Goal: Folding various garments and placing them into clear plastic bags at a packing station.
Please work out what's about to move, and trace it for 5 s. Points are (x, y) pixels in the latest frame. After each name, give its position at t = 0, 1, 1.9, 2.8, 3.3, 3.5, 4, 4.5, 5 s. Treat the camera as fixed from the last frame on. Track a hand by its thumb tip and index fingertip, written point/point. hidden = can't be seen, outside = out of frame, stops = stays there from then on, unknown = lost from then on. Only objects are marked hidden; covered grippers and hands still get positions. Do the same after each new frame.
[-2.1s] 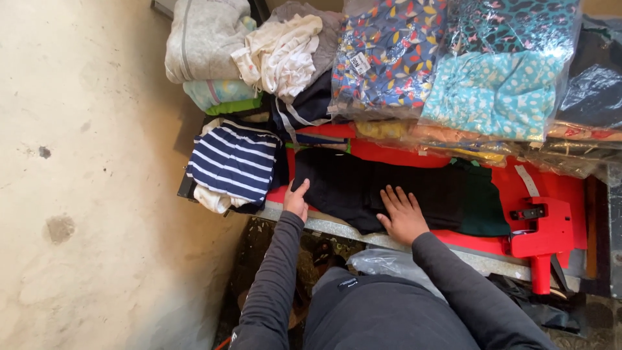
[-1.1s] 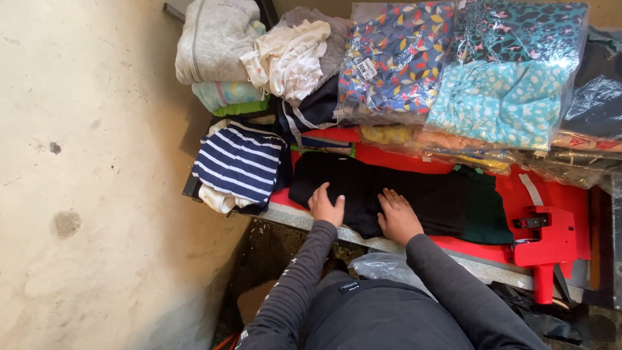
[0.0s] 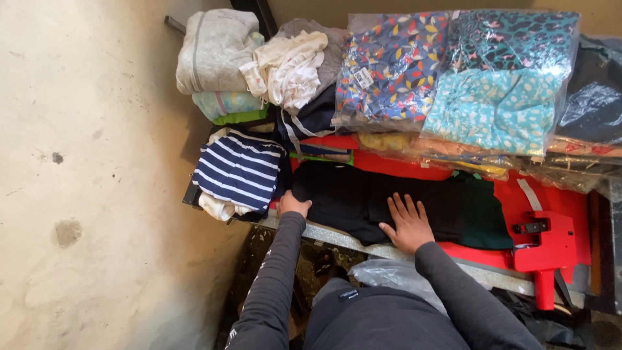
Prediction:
black garment: (374, 202) (421, 207) (391, 187) (389, 201) (391, 188) (394, 182) (395, 192) (390, 202) (390, 202)
clear plastic bag: hidden hidden hidden hidden hidden hidden hidden (413, 266) (417, 251)
left hand: (310, 203)/(294, 195) (386, 222)/(381, 205) (376, 225)/(378, 216) (366, 189)/(356, 182) (366, 183)/(357, 177) (384, 202)/(380, 184) (381, 213)/(374, 189) (386, 249)/(387, 245) (387, 229)/(378, 213)
right hand: (381, 224)/(389, 200) (439, 223)/(468, 214) (389, 222)/(399, 202) (403, 212)/(416, 202) (372, 224)/(381, 204) (383, 221)/(380, 204) (400, 239)/(400, 224) (434, 252)/(434, 250) (454, 229)/(451, 228)

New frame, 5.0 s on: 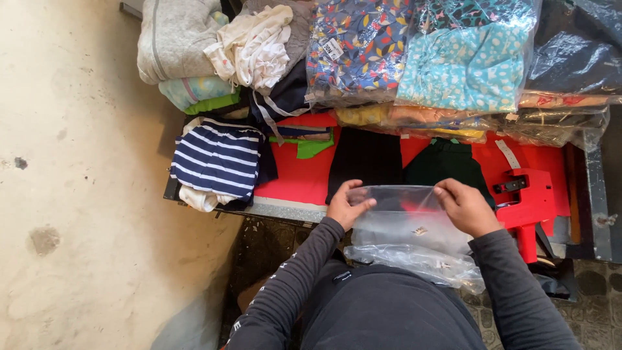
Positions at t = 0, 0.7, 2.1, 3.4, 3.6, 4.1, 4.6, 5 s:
clear plastic bag: (403, 219) (400, 191) (371, 164) (378, 189) (381, 187) (376, 183) (369, 168) (387, 182)
left hand: (373, 201)/(363, 187) (366, 151)/(366, 156) (347, 125)/(348, 100) (327, 159)/(304, 146) (383, 232)/(375, 222) (368, 217)/(371, 212) (357, 188)/(357, 179) (378, 189)/(383, 196)
right hand: (437, 193)/(434, 192) (400, 261)/(402, 253) (425, 180)/(415, 179) (427, 181)/(430, 166) (426, 168)/(430, 157) (426, 171)/(423, 150) (426, 183)/(453, 172) (440, 186)/(438, 180)

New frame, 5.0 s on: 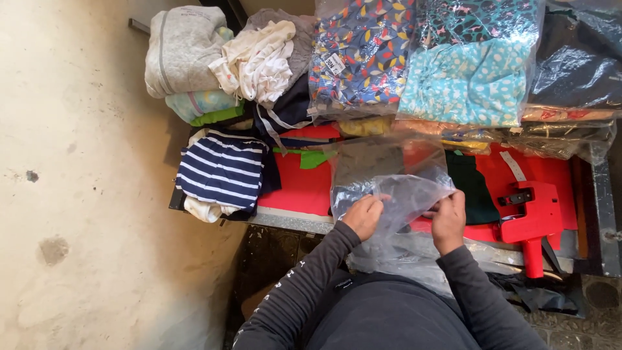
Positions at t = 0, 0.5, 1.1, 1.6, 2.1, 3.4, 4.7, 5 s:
dark green garment: (468, 189) (468, 189) (468, 189) (468, 189) (468, 189) (457, 179) (393, 210) (409, 266)
clear plastic bag: (391, 194) (402, 191) (387, 195) (384, 202) (394, 207) (375, 192) (366, 196) (364, 195)
left hand: (381, 203)/(386, 209) (417, 232)/(426, 210) (408, 212)/(413, 213) (424, 237)/(432, 236) (317, 170)/(324, 172) (372, 207)/(382, 195) (420, 238)/(450, 225) (413, 227)/(444, 213)
right hand: (444, 199)/(442, 192) (435, 168)/(386, 167) (449, 210)/(448, 213) (431, 239)/(428, 234) (451, 227)/(450, 229) (427, 181)/(459, 183) (411, 231)/(406, 219) (413, 247)/(403, 239)

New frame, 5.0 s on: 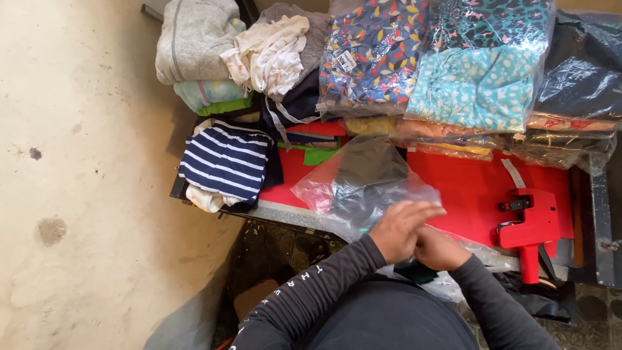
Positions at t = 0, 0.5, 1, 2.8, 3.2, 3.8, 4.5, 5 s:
black garment: (369, 175) (369, 175) (369, 175) (360, 180) (357, 186) (349, 186) (351, 180) (436, 180)
dark green garment: (408, 264) (426, 181) (430, 190) (448, 196) (443, 192) (461, 197) stops
clear plastic bag: (367, 192) (414, 196) (425, 209) (435, 226) (428, 218) (435, 218) (424, 214) (424, 214)
left hand: (414, 226)/(446, 212) (420, 279)/(457, 297) (397, 213)/(393, 214) (351, 199)/(340, 188) (350, 204)/(333, 195) (343, 203)/(329, 195) (355, 210)/(345, 187) (424, 234)/(406, 199)
right hand: (411, 247)/(402, 239) (423, 204)/(431, 190) (431, 194)/(455, 193) (450, 242)/(422, 254) (429, 277)/(440, 218) (436, 299)/(435, 292) (438, 247)/(427, 238) (431, 188)/(422, 195)

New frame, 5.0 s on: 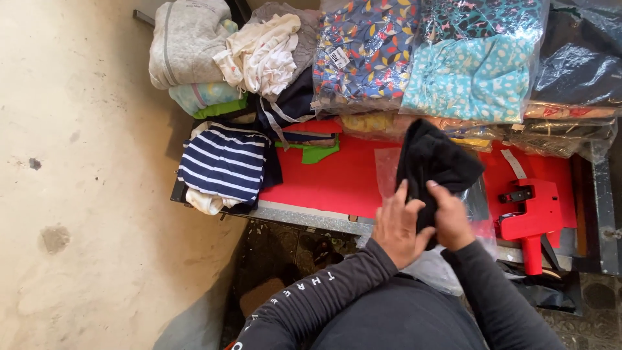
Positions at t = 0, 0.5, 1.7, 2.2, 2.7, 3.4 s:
black garment: (434, 170) (441, 188) (453, 253) (456, 241) (431, 241) (421, 205)
clear plastic bag: (428, 209) (428, 209) (432, 187) (423, 180) (422, 182) (426, 189)
left hand: (429, 228)/(409, 193) (441, 257)/(437, 221) (427, 206)/(427, 196) (378, 215)/(396, 193) (393, 204)/(378, 179) (395, 229)/(400, 220)
right hand: (434, 181)/(425, 189) (420, 195)/(476, 183) (443, 241)/(444, 219) (455, 227)/(447, 210) (416, 239)/(422, 208) (442, 203)/(418, 199)

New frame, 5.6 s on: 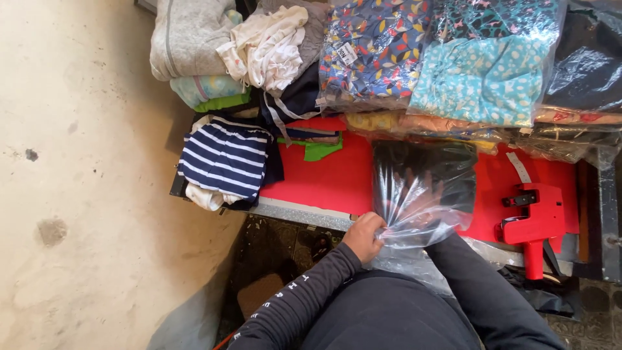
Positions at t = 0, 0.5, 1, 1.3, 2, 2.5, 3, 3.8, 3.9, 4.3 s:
black garment: (406, 180) (403, 176) (403, 182) (403, 182) (402, 186) (409, 189) (386, 195) (394, 193) stops
dark green garment: (451, 173) (451, 173) (451, 173) (451, 173) (454, 182) (462, 179) (402, 164) (400, 160) stops
clear plastic bag: (423, 194) (418, 192) (416, 200) (418, 201) (419, 196) (426, 195) (392, 187) stops
left hand: (380, 240)/(384, 229) (373, 245)/(382, 229) (374, 241)/(368, 232) (377, 234)/(372, 227) (383, 236)/(359, 239) (397, 225)/(395, 210) (348, 201)/(332, 191) (361, 217)/(340, 185) (355, 220)/(342, 187) (356, 234)/(352, 205)
right hand: (402, 192)/(402, 171) (391, 222)/(396, 185) (423, 252)/(420, 230) (421, 267)/(428, 258) (464, 244)/(466, 229) (451, 197)/(460, 189) (382, 206)/(385, 184) (396, 229)/(390, 220) (384, 228)/(380, 213) (380, 220)/(394, 196)

